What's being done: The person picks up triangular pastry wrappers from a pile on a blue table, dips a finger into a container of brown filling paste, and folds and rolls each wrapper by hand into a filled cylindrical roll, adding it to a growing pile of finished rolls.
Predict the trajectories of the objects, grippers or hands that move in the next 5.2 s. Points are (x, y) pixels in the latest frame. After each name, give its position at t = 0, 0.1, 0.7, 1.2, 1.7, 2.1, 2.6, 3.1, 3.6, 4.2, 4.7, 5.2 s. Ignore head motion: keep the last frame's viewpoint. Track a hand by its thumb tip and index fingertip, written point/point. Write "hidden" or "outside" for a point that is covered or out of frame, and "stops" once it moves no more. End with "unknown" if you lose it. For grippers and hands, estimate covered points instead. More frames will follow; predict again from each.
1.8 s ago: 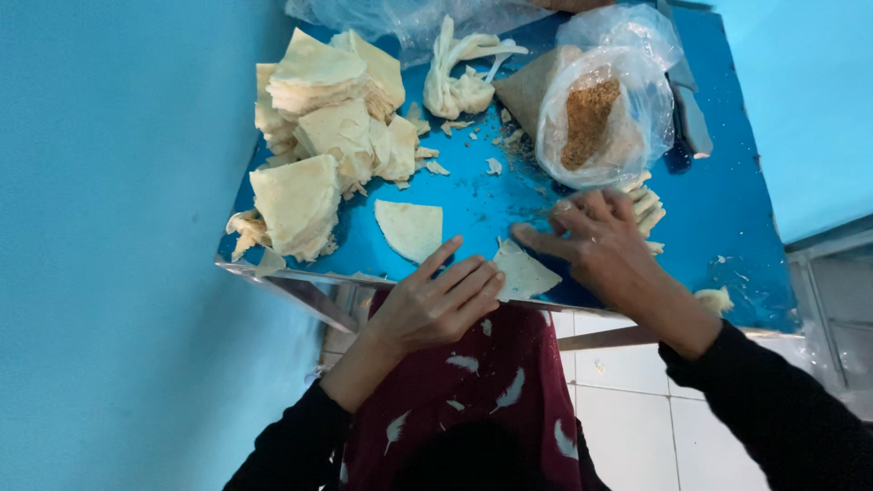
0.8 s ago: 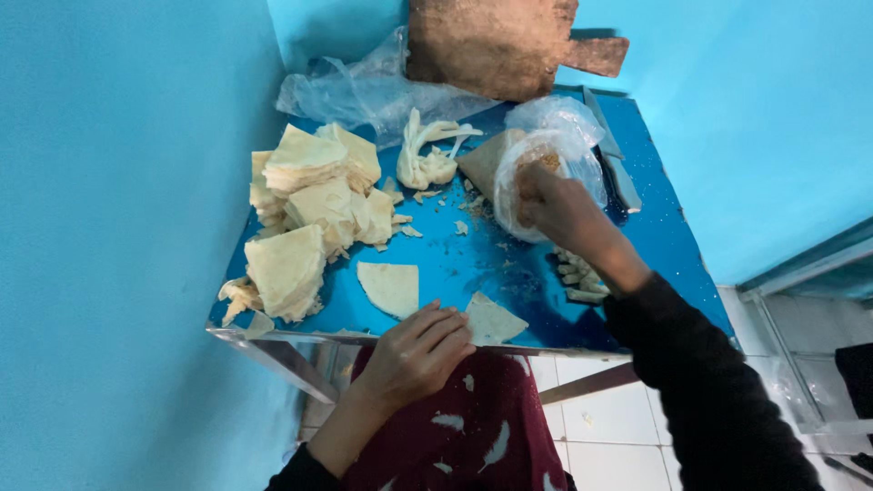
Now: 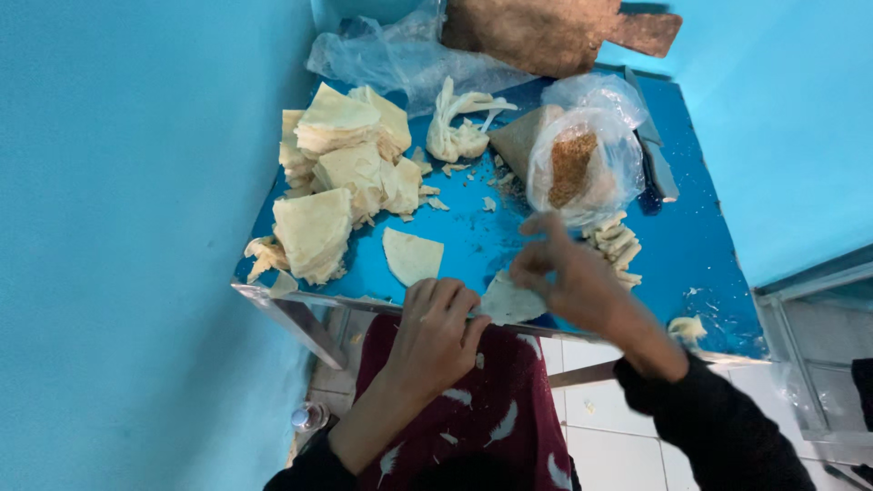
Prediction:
triangular pastry wrapper (small roll): (507, 300) (507, 300) (514, 301) (514, 299) (509, 295) (508, 296) (506, 284) (504, 280) (509, 299) (537, 277) (594, 270) (651, 262)
thin stack of triangular pastry wrappers: (412, 255) (412, 255) (412, 255) (412, 255) (412, 255) (412, 255) (412, 255) (412, 255) (412, 255) (412, 255) (418, 264) (418, 275)
left hand: (485, 320)/(474, 307) (482, 320)/(473, 307) (485, 313)/(475, 310) (487, 319)/(494, 302) (492, 315)/(505, 303) (488, 296)/(494, 289) (489, 297)/(494, 291) (484, 303)/(491, 285) (483, 335)/(488, 303) (396, 264)/(398, 231) (406, 249)/(402, 245) (390, 234)/(396, 215)
right hand: (521, 275)/(528, 235) (507, 301)/(510, 263) (550, 300)/(545, 258) (552, 304)/(534, 251) (530, 327)/(518, 264) (511, 300)/(500, 230) (519, 296)/(511, 241) (513, 297)/(508, 242) (538, 328)/(528, 288) (526, 279)/(541, 228) (596, 251)/(617, 204) (433, 243)/(458, 175)

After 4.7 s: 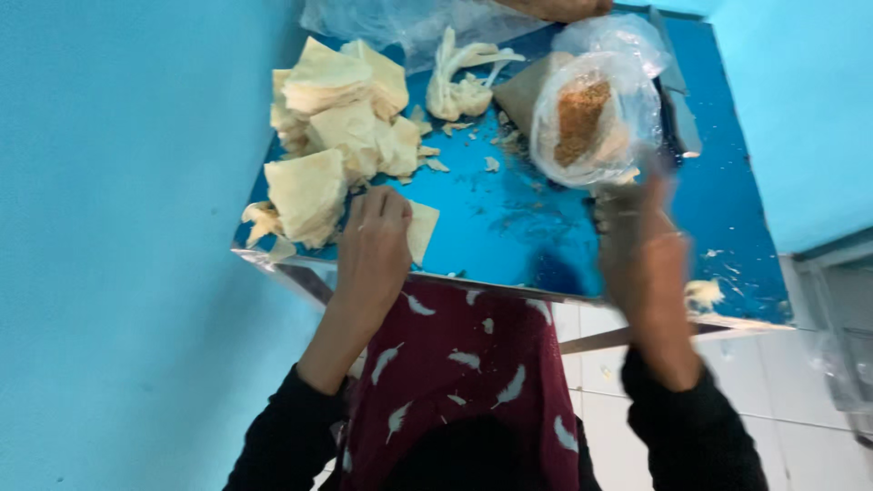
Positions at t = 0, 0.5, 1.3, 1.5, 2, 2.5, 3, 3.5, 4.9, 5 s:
triangular pastry wrapper (small roll): (600, 232) (665, 222) stops
triangular pastry wrapper (small roll): hidden (426, 209) (501, 238) (515, 215) (517, 253) (518, 256) (521, 276) (525, 280) (514, 263) (514, 263)
left hand: (407, 214)/(403, 210) (390, 199)/(396, 179) (490, 230)/(488, 220) (501, 210)/(499, 202) (492, 274)/(498, 266) (502, 255)/(499, 249) (507, 268)/(490, 241) (514, 270)/(512, 251) (510, 297)/(512, 274) (514, 296)/(518, 272)
right hand: (606, 212)/(629, 159) (434, 207)/(459, 135) (529, 238)/(530, 172) (538, 218)/(549, 150) (663, 280)/(653, 240) (549, 267)/(588, 203) (554, 267)/(575, 178) (550, 267)/(565, 171) (729, 315)/(690, 276) (628, 306)/(604, 257)

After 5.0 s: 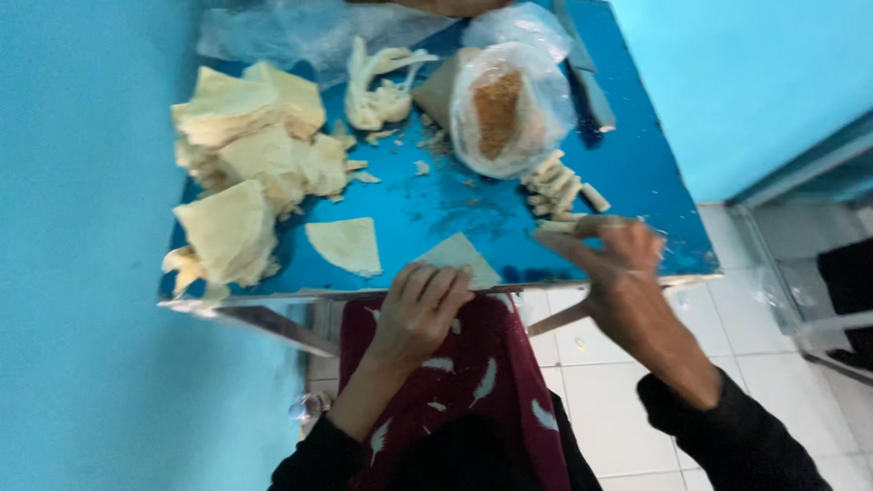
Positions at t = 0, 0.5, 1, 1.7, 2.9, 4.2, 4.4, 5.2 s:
triangular pastry wrapper (small roll): (460, 262) (460, 262) (477, 259) (480, 270) (471, 267) (476, 256) (477, 255) (455, 253)
left hand: (469, 294)/(468, 269) (471, 294)/(464, 278) (471, 284)/(459, 281) (448, 295)/(451, 287) (452, 284)/(448, 288) (465, 285)/(474, 269) (467, 271)/(472, 270) (453, 258)/(441, 255)
right hand: (577, 282)/(546, 240) (525, 246)/(486, 223) (519, 272)/(509, 212) (493, 135)/(497, 91) (516, 284)/(510, 252) (498, 300)/(491, 234) (495, 275)/(485, 198) (465, 266)/(463, 184)

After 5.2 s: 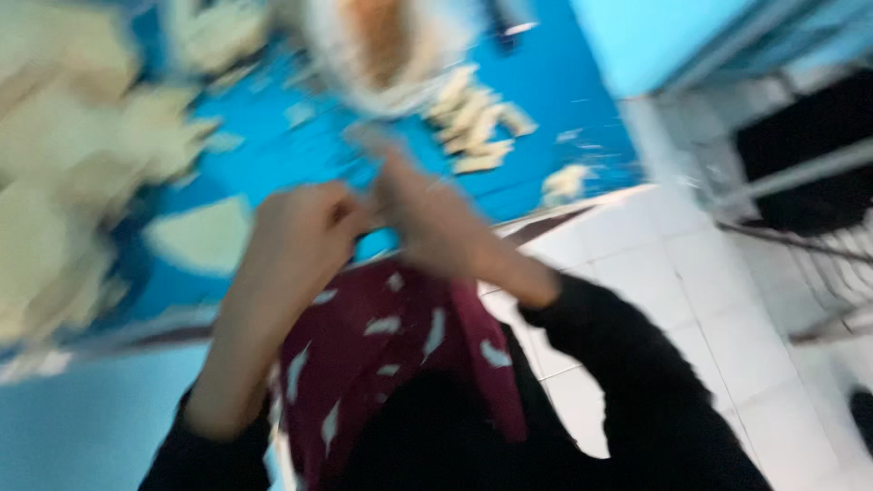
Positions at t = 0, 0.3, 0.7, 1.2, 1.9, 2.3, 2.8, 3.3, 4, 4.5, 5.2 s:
triangular pastry wrapper (small roll): (368, 213) (377, 213) (390, 214) (462, 137) (482, 66) stops
triangular pastry wrapper (small roll): hidden hidden hidden hidden (228, 206) (277, 233) (310, 232) (301, 247) (434, 138) (342, 242) (342, 242)
thin stack of triangular pastry wrappers: (202, 237) (202, 237) (202, 237) (228, 236) hidden hidden hidden hidden (207, 208) stops
left hand: (369, 217)/(354, 216) (354, 241)/(361, 216) (397, 258)/(374, 218) (241, 239)/(198, 197) (258, 209)/(227, 183) (317, 214)/(299, 184) (334, 232)/(302, 190) (349, 243)/(305, 206) (219, 206)/(176, 183) (388, 255)/(380, 234) (386, 262)/(377, 238)
right hand: (384, 224)/(357, 127) (401, 232)/(362, 159) (423, 238)/(394, 180) (449, 157)/(438, 125) (292, 195)/(292, 115) (360, 194)/(350, 136) (368, 189)/(383, 117) (375, 233)/(373, 155) (469, 115)/(516, 47) (634, 202)/(588, 170) (446, 196)/(400, 169)

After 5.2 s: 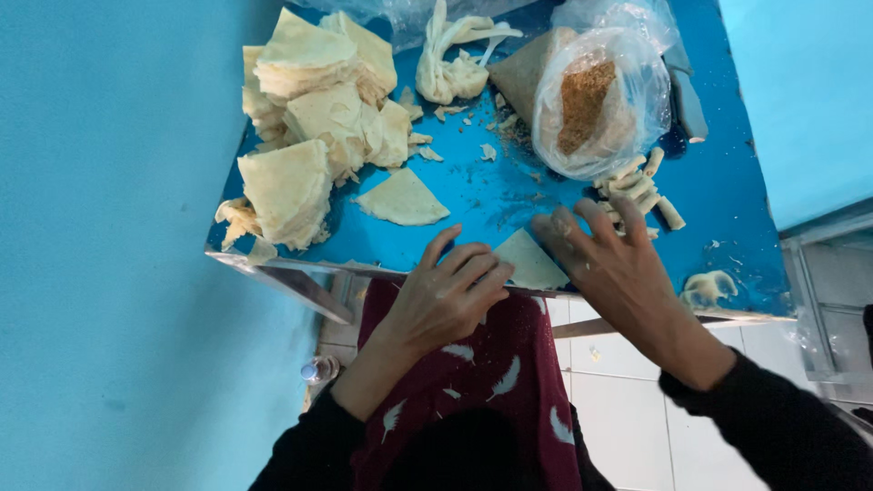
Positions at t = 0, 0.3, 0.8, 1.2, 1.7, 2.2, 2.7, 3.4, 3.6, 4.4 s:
left hand: (501, 295)/(505, 272) (511, 294)/(507, 279) (501, 281)/(495, 266) (492, 270)/(480, 257) (492, 264)/(479, 261) (506, 266)/(496, 260) (500, 285)/(511, 272) (509, 272)/(513, 263) (517, 245)/(515, 246) (516, 282)/(504, 243)
right hand: (573, 259)/(543, 221) (605, 252)/(560, 233) (565, 132)/(588, 66) (569, 121)/(598, 62) (543, 282)/(530, 237) (574, 274)/(568, 220) (538, 295)/(550, 224) (543, 269)/(549, 223) (542, 252)/(543, 187) (557, 276)/(548, 232)

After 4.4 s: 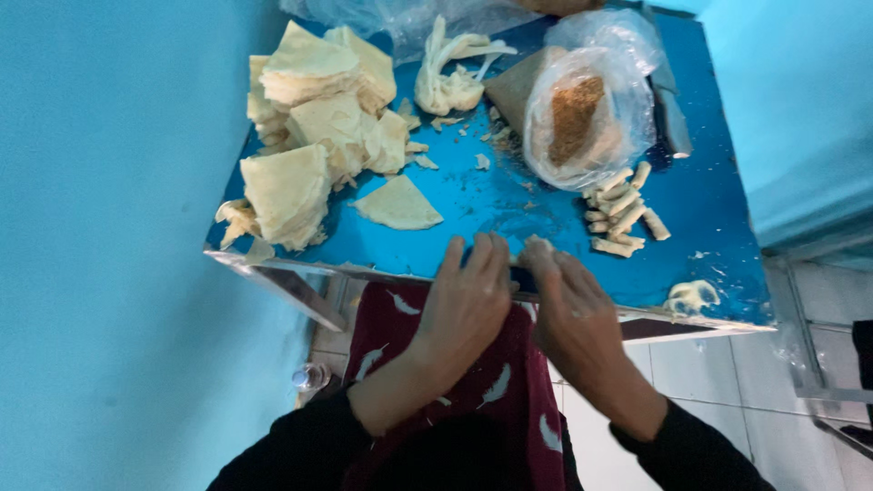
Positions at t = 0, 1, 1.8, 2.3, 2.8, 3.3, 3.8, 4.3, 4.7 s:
triangular pastry wrapper (small roll): (517, 262) (656, 188) stops
triangular pastry wrapper: hidden (498, 244) (510, 274) (517, 270) (502, 251) (511, 258) stops
thin stack of triangular pastry wrappers: (397, 206) hidden hidden (501, 283) (379, 207) stops
left hand: (507, 289)/(496, 250) (479, 232)/(475, 216) (510, 261)/(506, 251) (484, 247)/(493, 228) (477, 263)/(484, 237) (487, 296)/(493, 275) (488, 297)/(492, 279) (488, 296)/(493, 278) (488, 283)/(481, 272)
right hand: (547, 283)/(538, 239) (506, 242)/(532, 179) (530, 271)/(555, 216) (544, 257)/(554, 220) (521, 267)/(526, 221) (545, 247)/(493, 229) (588, 252)/(547, 247) (565, 142)/(580, 72) (551, 137)/(564, 97)

